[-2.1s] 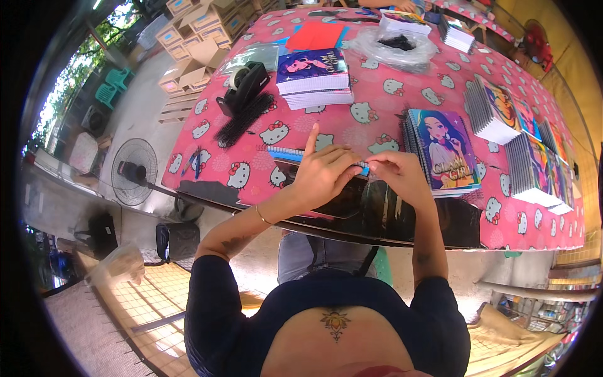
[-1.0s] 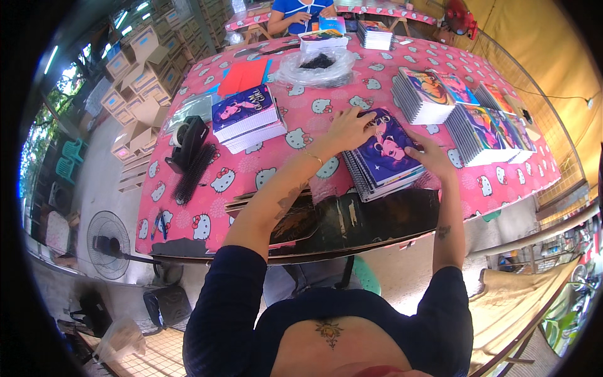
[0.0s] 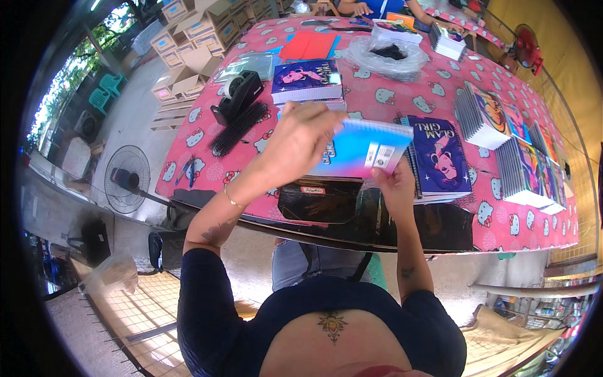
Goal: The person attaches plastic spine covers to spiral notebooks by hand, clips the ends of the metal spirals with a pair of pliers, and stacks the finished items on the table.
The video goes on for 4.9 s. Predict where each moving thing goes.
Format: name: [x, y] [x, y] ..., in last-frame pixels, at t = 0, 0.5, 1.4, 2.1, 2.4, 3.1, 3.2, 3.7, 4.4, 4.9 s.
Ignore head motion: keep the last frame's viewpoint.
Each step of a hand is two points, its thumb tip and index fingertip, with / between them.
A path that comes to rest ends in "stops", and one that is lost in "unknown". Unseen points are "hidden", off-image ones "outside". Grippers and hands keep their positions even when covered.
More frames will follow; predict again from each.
purple Glam Girl notebook with blue back: [358, 149] [318, 173] [317, 168] [326, 168] [327, 168] [328, 168] [327, 169] [321, 169] [319, 171] [327, 174]
black spiral coil: hidden hidden [229, 139] [241, 182] [241, 181] [252, 169] [253, 170] [263, 166] [269, 165] [295, 167]
left hand: [334, 128]/[341, 117] [280, 168]/[267, 142] [240, 137]/[235, 131] [263, 176]/[261, 166] [263, 176]/[259, 168] [289, 169]/[272, 140] [297, 183]/[271, 150] [305, 186]/[278, 150] [310, 164]/[286, 127] [326, 181]/[314, 143]
right hand: [371, 170]/[379, 149] [339, 181]/[347, 158] [397, 128]/[406, 115] [281, 169]/[285, 164] [282, 166]/[285, 164] [294, 166]/[294, 162] [292, 165]/[296, 163] [324, 168]/[318, 162] [322, 168]/[317, 161] [350, 180]/[354, 152]

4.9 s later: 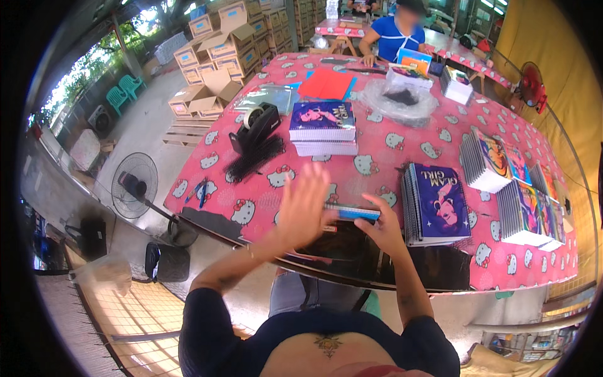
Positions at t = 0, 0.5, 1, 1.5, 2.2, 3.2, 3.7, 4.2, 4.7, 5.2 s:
purple Glam Girl notebook with blue back: [334, 213] [329, 209] [319, 207] [318, 206] [325, 204] [438, 199] [448, 201] [440, 198] stops
purple Glam Girl notebook with blue back: [322, 116] [322, 116] [322, 116] [322, 116] [322, 116] [322, 116] [322, 116] [343, 141] [358, 198] [341, 209]
black spiral coil: [306, 204] [302, 197] [304, 195] [317, 198] [328, 199] [408, 208] [422, 204] [417, 200] stops
left hand: [334, 220]/[326, 183] [341, 206]/[329, 168] [352, 222]/[345, 181] [356, 234]/[355, 206] [339, 208]/[353, 200] [442, 162]/[424, 162] [380, 131]/[379, 116] [320, 133]/[331, 122] [331, 186]/[348, 177] [289, 184]/[289, 176]
right hand: [357, 220]/[363, 195] [356, 219]/[355, 210] [352, 220]/[349, 209] [351, 219]/[349, 207] [367, 210]/[372, 205] [429, 225]/[435, 211] [427, 240]/[436, 227] [376, 194]/[395, 176] [365, 220]/[369, 210] [360, 220]/[370, 202]

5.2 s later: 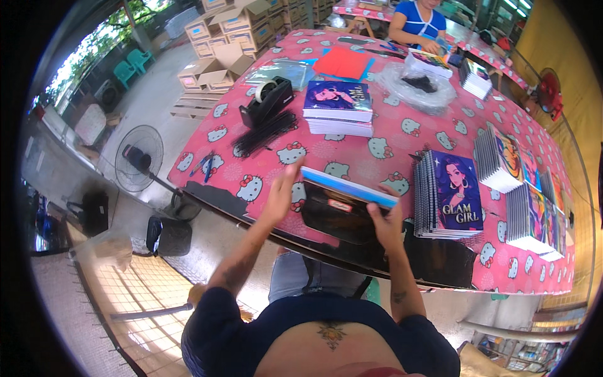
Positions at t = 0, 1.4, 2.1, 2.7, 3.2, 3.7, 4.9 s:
black spiral coil: hidden [280, 189] [276, 182] [278, 182] [278, 183] [277, 184] [295, 178]
left hand: [296, 162]/[295, 153] [301, 187]/[300, 177] [300, 192]/[302, 177] [304, 189]/[305, 178] [305, 187]/[305, 176] [307, 187]/[305, 179] [245, 133]/[240, 127]
right hand: [368, 204]/[379, 186] [318, 183]/[318, 178] [315, 188]/[315, 183] [320, 183]/[320, 181] [315, 190]/[317, 185] [330, 188]/[331, 182] [341, 192]/[337, 181]

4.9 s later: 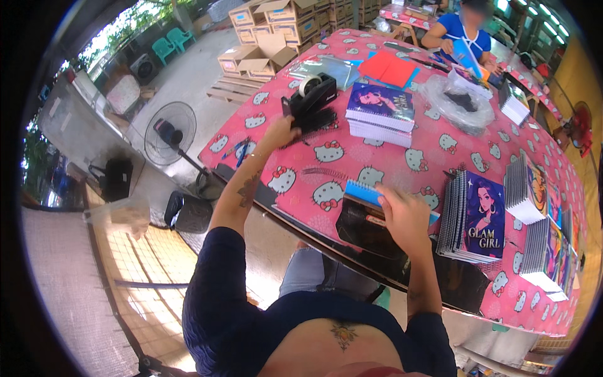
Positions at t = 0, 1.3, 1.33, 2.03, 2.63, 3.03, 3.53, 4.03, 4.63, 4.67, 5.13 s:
purple Glam Girl notebook with blue back: [391, 204] [388, 222] [388, 221] [395, 206] [397, 205] [390, 200] [391, 200] [392, 202] [376, 197] [374, 196] [371, 192]
black spiral coil: [332, 174] [332, 174] [332, 174] [332, 174] [344, 178] [340, 173] [358, 181] [378, 189] [375, 188] stops
bunch of black spiral coils: [306, 125] [408, 79] [406, 78] [423, 59] stops
left hand: [298, 124]/[294, 118] [396, 88]/[393, 81] [393, 84]/[390, 77] [320, 146]/[317, 144] [367, 165]/[368, 133] [378, 215]/[369, 175] [385, 206]/[388, 167] [392, 222]/[402, 185] [389, 230]/[403, 190] [389, 231]/[402, 191] [394, 240]/[403, 199]
right hand: [384, 200]/[383, 189] [387, 217]/[380, 189] [386, 217]/[379, 190] [385, 200]/[386, 186] [389, 197]/[392, 192] [394, 200]/[394, 191] [400, 205]/[400, 193] [412, 217]/[431, 196] [403, 217]/[402, 207] stops

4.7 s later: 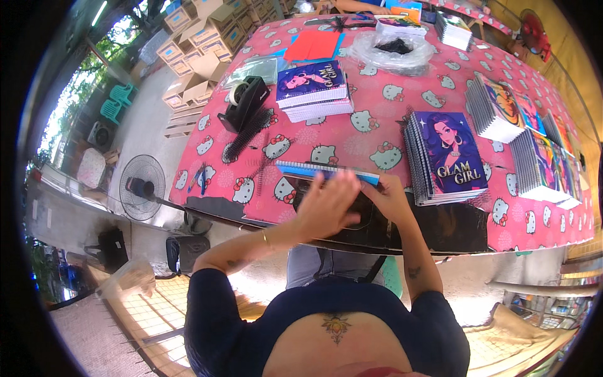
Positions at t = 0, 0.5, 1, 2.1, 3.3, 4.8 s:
purple Glam Girl notebook with blue back: [327, 173] [321, 171] [321, 172] [447, 146] [452, 150] [452, 150]
purple Glam Girl notebook with blue back: [311, 80] [311, 80] [311, 80] [311, 80] [314, 79] [347, 170]
black spiral coil: [321, 167] [320, 164] [321, 167] [433, 147] [426, 153] [426, 153]
left hand: [354, 201]/[348, 158] [360, 209]/[352, 165] [354, 177]/[354, 163] [451, 102]/[442, 80] [303, 88]/[310, 76] [273, 144]/[266, 133]
right hand: [360, 182]/[356, 172] [357, 183]/[353, 173] [368, 179]/[363, 169] [455, 189]/[480, 165] [395, 186]/[416, 155] [373, 177]/[389, 150]

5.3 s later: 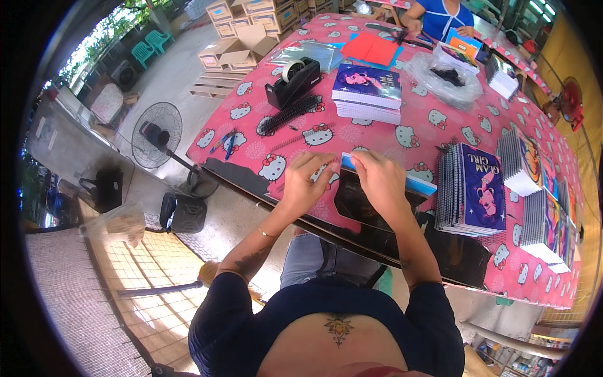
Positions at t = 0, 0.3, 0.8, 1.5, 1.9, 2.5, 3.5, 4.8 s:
purple Glam Girl notebook with blue back: [388, 175] [389, 175] [388, 175] [389, 175] [386, 174] [379, 175] [374, 175] [355, 164]
black spiral coil: [309, 172] [309, 170] [311, 164] [323, 156] [330, 155] [340, 155] [342, 157] [360, 156]
left hand: [330, 164]/[333, 152] [334, 163]/[334, 155] [338, 160]/[334, 153] [352, 165]/[348, 138] [359, 197]/[347, 159] [361, 187]/[361, 143] [375, 196]/[384, 160] [389, 198]/[396, 159]
right hand: [356, 160]/[357, 156] [354, 160]/[355, 156] [352, 161]/[355, 158] [367, 162]/[367, 160] [378, 169]/[376, 161] [383, 174]/[381, 165] [395, 185]/[405, 165] [383, 186]/[384, 180]

